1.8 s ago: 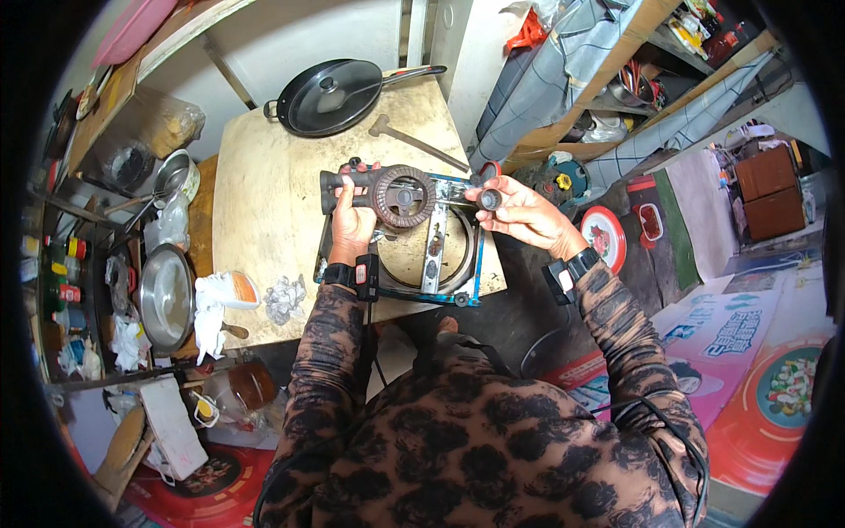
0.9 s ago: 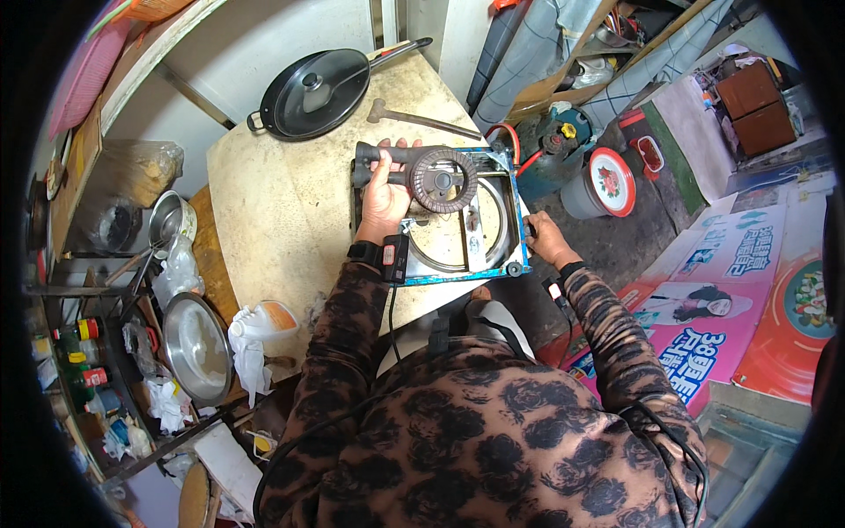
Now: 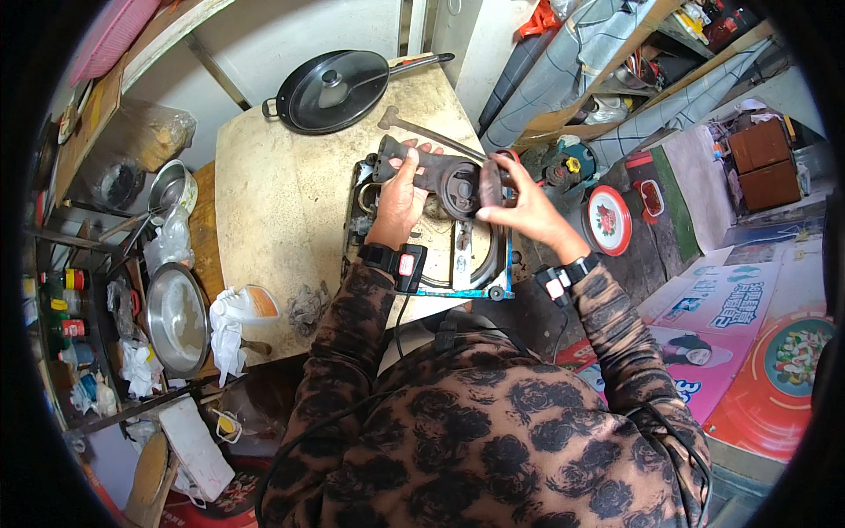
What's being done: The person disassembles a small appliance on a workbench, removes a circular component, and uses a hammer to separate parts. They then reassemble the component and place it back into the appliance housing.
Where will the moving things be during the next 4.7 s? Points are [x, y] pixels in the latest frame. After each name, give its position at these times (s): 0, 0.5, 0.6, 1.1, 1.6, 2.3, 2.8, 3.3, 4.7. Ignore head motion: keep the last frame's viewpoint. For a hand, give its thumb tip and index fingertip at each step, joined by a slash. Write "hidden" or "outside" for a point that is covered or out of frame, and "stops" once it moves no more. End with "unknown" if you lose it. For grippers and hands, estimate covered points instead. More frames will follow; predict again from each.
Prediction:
cast-iron burner body with twin tubes: [433, 176] [411, 176] [405, 178] [404, 180] [400, 178] [400, 178] [386, 177] [390, 182] [414, 180]
ridged metal burner ring: [491, 189] [564, 214] [569, 208] [535, 213] [526, 208] [525, 208] [480, 225] [454, 237] [464, 240]
left hand: [412, 152]/[416, 144] [380, 156]/[387, 146] [377, 157]/[383, 147] [375, 157]/[383, 148] [371, 160]/[377, 152] [371, 161]/[377, 152] [356, 167]/[364, 159] [359, 166]/[366, 156] [385, 156]/[390, 145]
right hand: [485, 213]/[494, 157] [556, 215]/[567, 190] [555, 214]/[574, 187] [565, 186]/[519, 191] [559, 178]/[509, 174] [556, 174]/[500, 182] [479, 248]/[483, 198] [458, 259]/[454, 215] [475, 203]/[469, 206]

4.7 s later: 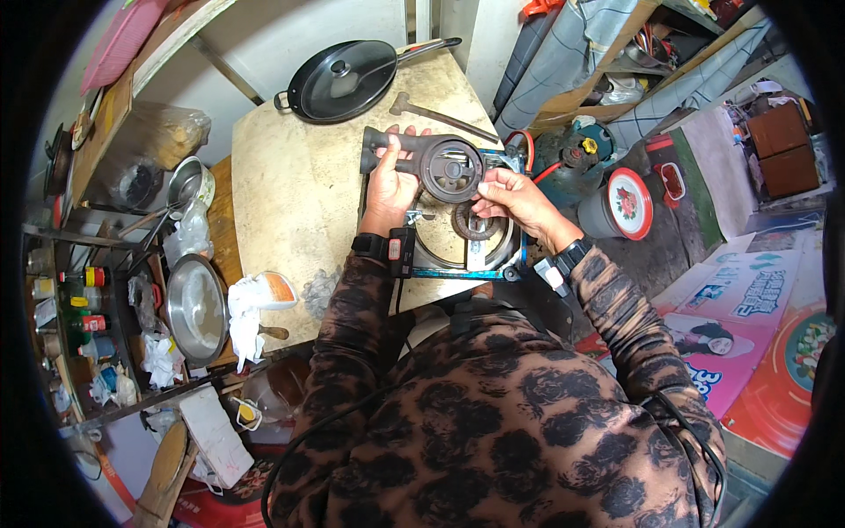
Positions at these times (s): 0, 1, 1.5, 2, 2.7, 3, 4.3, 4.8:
cast-iron burner body with twin tubes: [422, 161] [404, 161] [445, 159] [468, 157] [414, 159] [420, 154] [426, 148] [432, 144]
ridged metal burner ring: [475, 219] [468, 219] [477, 218] [477, 218] [480, 207] [494, 162] [462, 163] [463, 164]
left hand: [393, 138]/[397, 128] [369, 149]/[376, 142] [415, 133]/[421, 127] [453, 128]/[453, 122] [384, 136]/[386, 127] [390, 133]/[394, 124] [410, 126]/[415, 119] [415, 124]/[422, 122]
right hand: [484, 181]/[480, 185] [479, 250]/[464, 193] [542, 206]/[549, 181] [547, 219]/[552, 203] [477, 229]/[484, 181] [483, 195]/[508, 124] [463, 195]/[465, 126] [468, 198]/[456, 129]

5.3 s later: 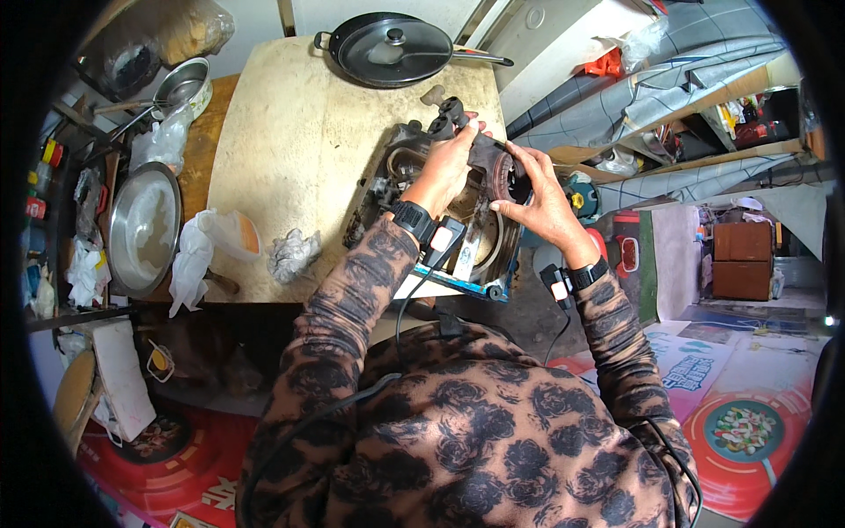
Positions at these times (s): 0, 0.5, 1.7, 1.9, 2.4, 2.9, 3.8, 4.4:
cast-iron burner body with twin tubes: [475, 145] [478, 147] [474, 150] [451, 152] [453, 145] [466, 141] [454, 154] [471, 156]
ridged metal burner ring: [503, 176] [504, 178] [501, 179] [481, 174] [478, 170] [486, 174] [465, 190] [481, 196]
left hand: [474, 124]/[478, 121] [476, 125]/[478, 122] [461, 125]/[470, 125] [437, 121]/[443, 118] [437, 123]/[451, 123] [463, 177]/[456, 163] [426, 190]/[422, 167] [430, 197]/[430, 180]
right hand: [499, 210]/[511, 146] [501, 210]/[512, 147] [490, 210]/[539, 141] [512, 187]/[513, 170] [507, 182]/[490, 176] [503, 194]/[498, 175] [485, 219]/[495, 190] [501, 210]/[513, 186]

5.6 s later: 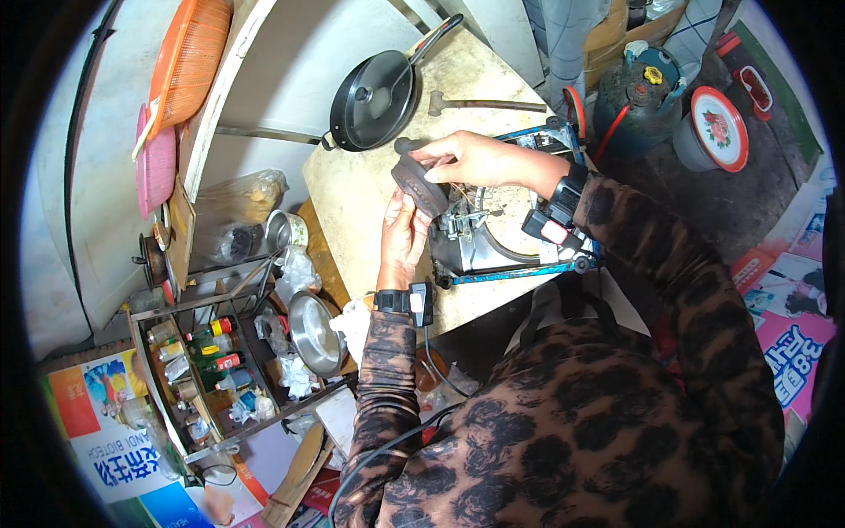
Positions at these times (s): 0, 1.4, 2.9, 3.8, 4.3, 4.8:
cast-iron burner body with twin tubes: [415, 166] [441, 166] [491, 182] [464, 166] [451, 173] [446, 176]
ridged metal burner ring: [419, 187] [473, 172] [523, 196] [495, 159] [476, 156] [468, 153]
metal hammer: [487, 104] [487, 104] [487, 104] [487, 104] [473, 103] [470, 86]
left hand: [408, 195]/[410, 180] [435, 188]/[449, 177] [486, 177]/[482, 157] [442, 164]/[444, 151] [446, 178]/[440, 167] [452, 171]/[440, 164]
right hand: [428, 179]/[410, 160] [490, 164]/[474, 149] [527, 197]/[525, 155] [568, 109]/[566, 95] [516, 115]/[517, 99] [512, 86]/[517, 77]

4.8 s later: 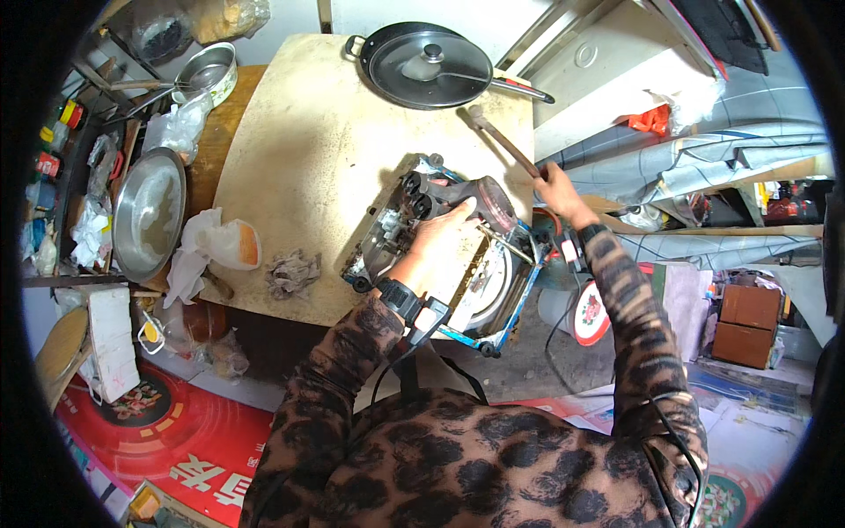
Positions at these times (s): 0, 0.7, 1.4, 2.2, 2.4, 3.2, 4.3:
cast-iron burner body with twin tubes: [456, 199] [468, 201] [465, 201] [469, 197] [476, 202] [465, 208] [463, 192]
ridged metal burner ring: [495, 205] [503, 212] [502, 211] [505, 208] [510, 216] [503, 223] [502, 207]
metal hammer: [508, 147] [584, 240] [556, 254] [576, 256] [576, 258] [573, 242] [495, 164]
left hand: [472, 204]/[455, 183] [472, 203]/[464, 184] [470, 201]/[460, 182] [474, 197]/[466, 178] [484, 206]/[472, 183] [470, 215]/[463, 192] [488, 200]/[488, 199]
right hand: [536, 182]/[542, 178] [580, 266]/[589, 230] [553, 279]/[557, 243] [568, 284]/[574, 249] [573, 282]/[579, 249] [567, 268]/[572, 238] [529, 195]/[520, 165]

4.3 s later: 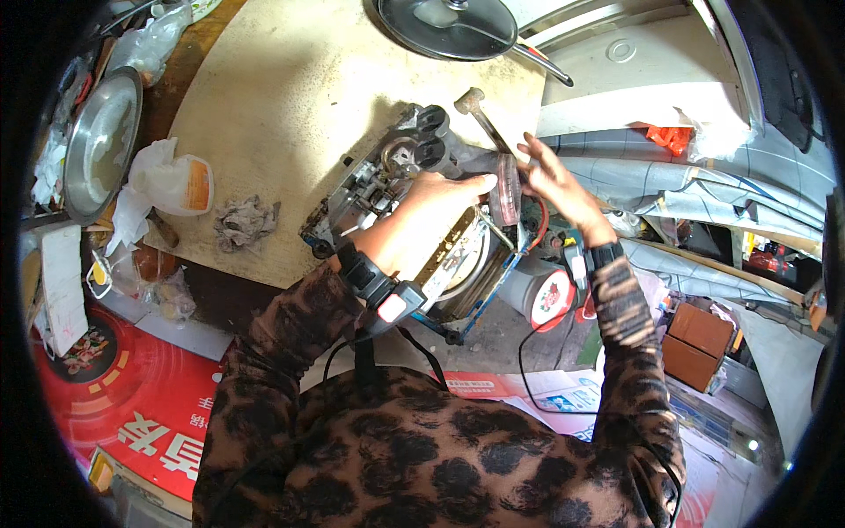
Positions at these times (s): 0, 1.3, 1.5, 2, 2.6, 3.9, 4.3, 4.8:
cast-iron burner body with twin tubes: [463, 161] [448, 198] [448, 212] [449, 235] [450, 176] [427, 139] [439, 142] [441, 141]
ridged metal burner ring: [506, 189] [484, 237] [477, 256] [473, 275] [464, 202] [445, 134] [457, 136] [483, 149]
left hand: [491, 177]/[489, 175] [463, 251]/[470, 219] [446, 262]/[457, 214] [445, 286]/[462, 215] [436, 166]/[451, 172] [412, 102]/[417, 125] [423, 101]/[429, 124] [454, 115]/[455, 132]
right hand: [531, 179]/[527, 143] [481, 274]/[536, 212] [503, 271]/[507, 230] [486, 290]/[502, 259] [519, 207]/[498, 190] [482, 141]/[472, 134] [484, 162]/[496, 122] [511, 172]/[511, 147]

